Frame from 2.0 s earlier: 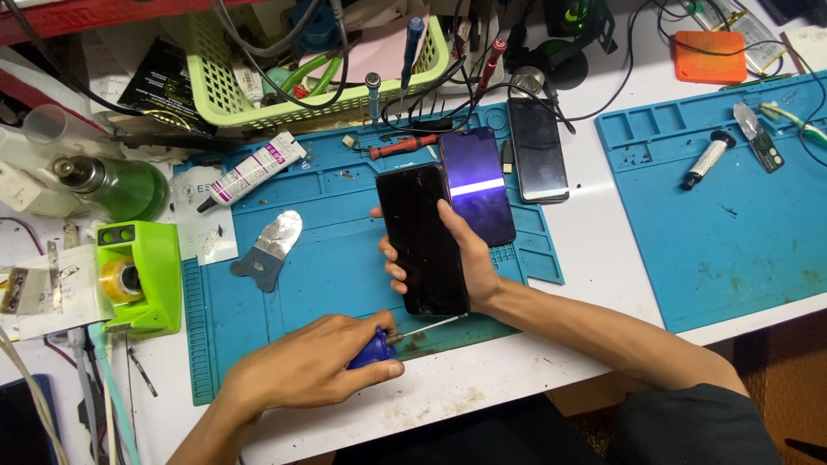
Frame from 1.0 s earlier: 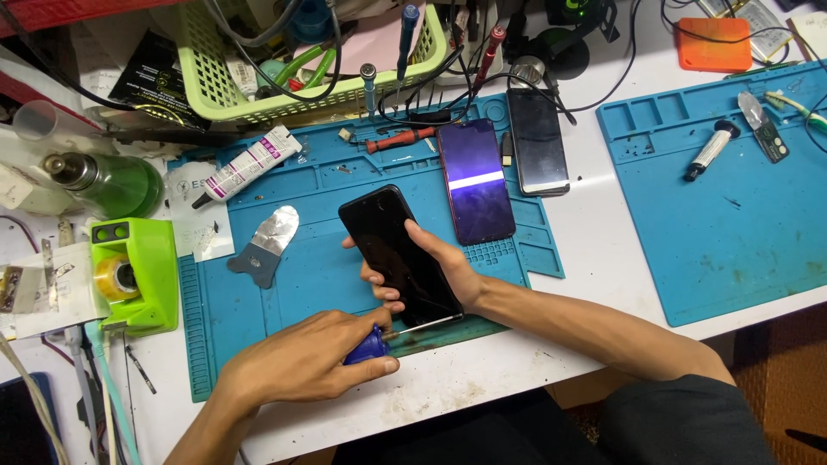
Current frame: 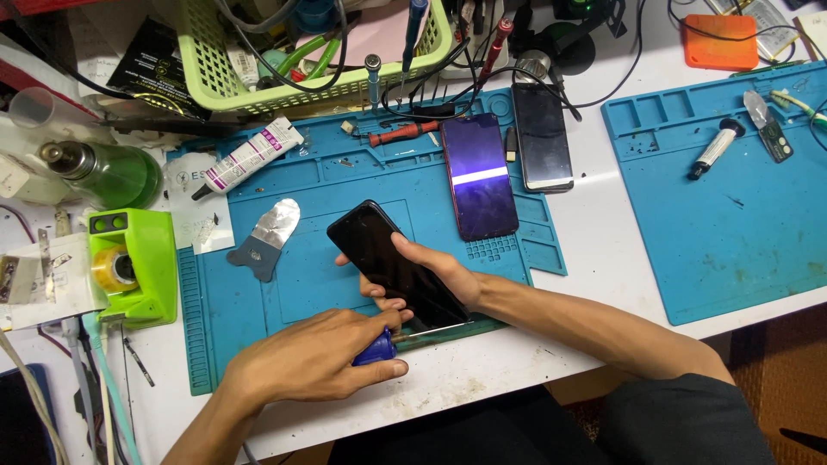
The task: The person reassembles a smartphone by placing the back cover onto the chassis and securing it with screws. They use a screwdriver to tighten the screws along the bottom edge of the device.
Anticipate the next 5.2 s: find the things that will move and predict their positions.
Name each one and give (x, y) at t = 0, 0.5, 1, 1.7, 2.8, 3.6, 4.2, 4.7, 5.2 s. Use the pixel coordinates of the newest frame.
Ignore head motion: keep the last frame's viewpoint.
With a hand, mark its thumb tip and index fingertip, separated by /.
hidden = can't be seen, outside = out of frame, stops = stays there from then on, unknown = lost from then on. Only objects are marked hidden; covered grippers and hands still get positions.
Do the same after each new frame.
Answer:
black smartphone: (397, 267) (398, 266) (407, 252) (407, 251) (408, 254) (406, 265) (401, 270) stops
blue rotary tool with metal shaft: (376, 347) (371, 351) (371, 343) (364, 338) (361, 323) (351, 317) (339, 308) (334, 303) (329, 297)
left hand: (404, 370)/(411, 316) (400, 372)/(410, 321) (397, 364)/(383, 346) (391, 357)/(385, 336) (390, 340)/(401, 299) (383, 332)/(395, 293) (372, 324)/(364, 311) (368, 316)/(356, 302) (362, 308)/(352, 294)
right hand: (393, 235)/(338, 264) (400, 225)/(340, 264) (429, 212)/(353, 232) (439, 204)/(354, 230) (446, 204)/(353, 233) (448, 221)/(353, 233) (445, 229)/(351, 236) (438, 236)/(351, 239) (432, 239)/(346, 245)

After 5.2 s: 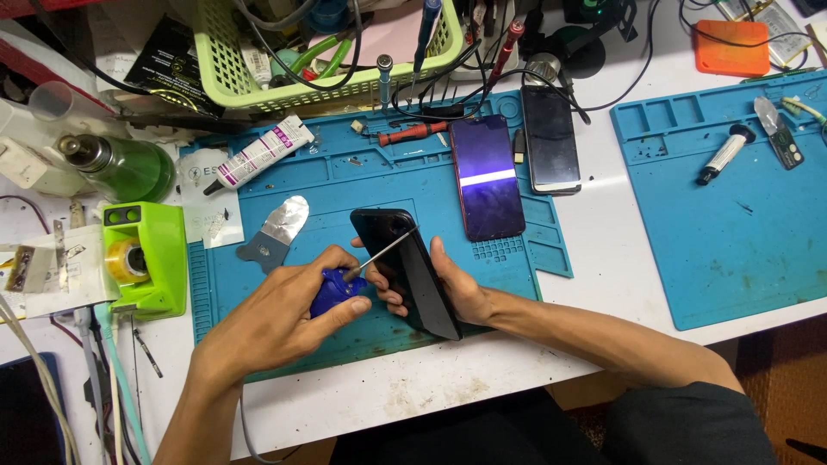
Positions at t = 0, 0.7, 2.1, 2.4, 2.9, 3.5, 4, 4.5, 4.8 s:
blue rotary tool with metal shaft: (335, 292) (340, 300) (343, 309) (341, 306) (336, 295) (330, 286) (325, 285) stops
left hand: (367, 303)/(357, 290) (374, 313)/(356, 301) (376, 325)/(364, 314) (374, 322)/(364, 309) (365, 305)/(356, 292) (362, 293)/(356, 276) (357, 293)/(344, 284) (352, 295)/(340, 287) (353, 299)/(345, 286)
right hand: (438, 237)/(352, 241) (434, 232)/(353, 241) (440, 225)/(351, 243) (442, 225)/(352, 246) (435, 228)/(351, 247) (427, 235)/(357, 269) (429, 234)/(352, 262) (429, 236)/(346, 256) (428, 237)/(346, 257)

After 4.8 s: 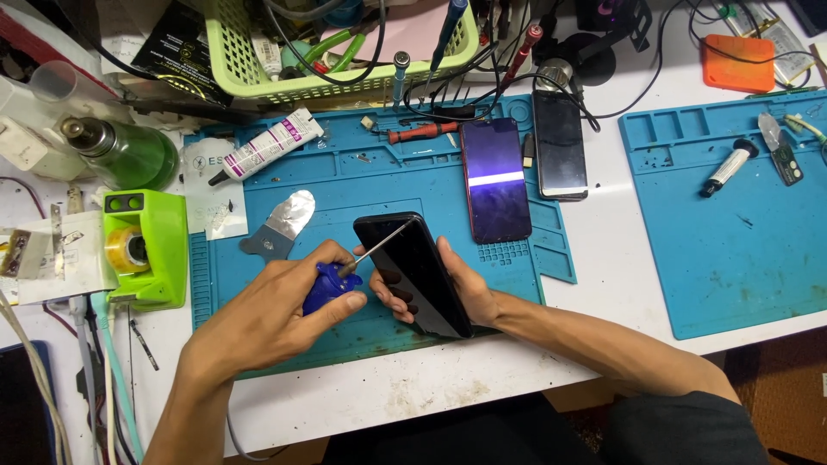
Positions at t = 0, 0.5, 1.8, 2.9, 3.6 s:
black smartphone: (413, 275) (426, 270) (426, 264) (429, 265) (401, 262)
blue rotary tool with metal shaft: (329, 287) (306, 281) (308, 285) (240, 319) (244, 334)
left hand: (362, 298)/(353, 284) (335, 289)/(324, 281) (339, 293)/(328, 285) (267, 293)/(206, 256) (375, 253)/(371, 247)
right hand: (442, 238)/(355, 255) (418, 255)/(367, 255) (408, 263)/(372, 241) (439, 284)/(422, 236) (465, 246)/(457, 228)

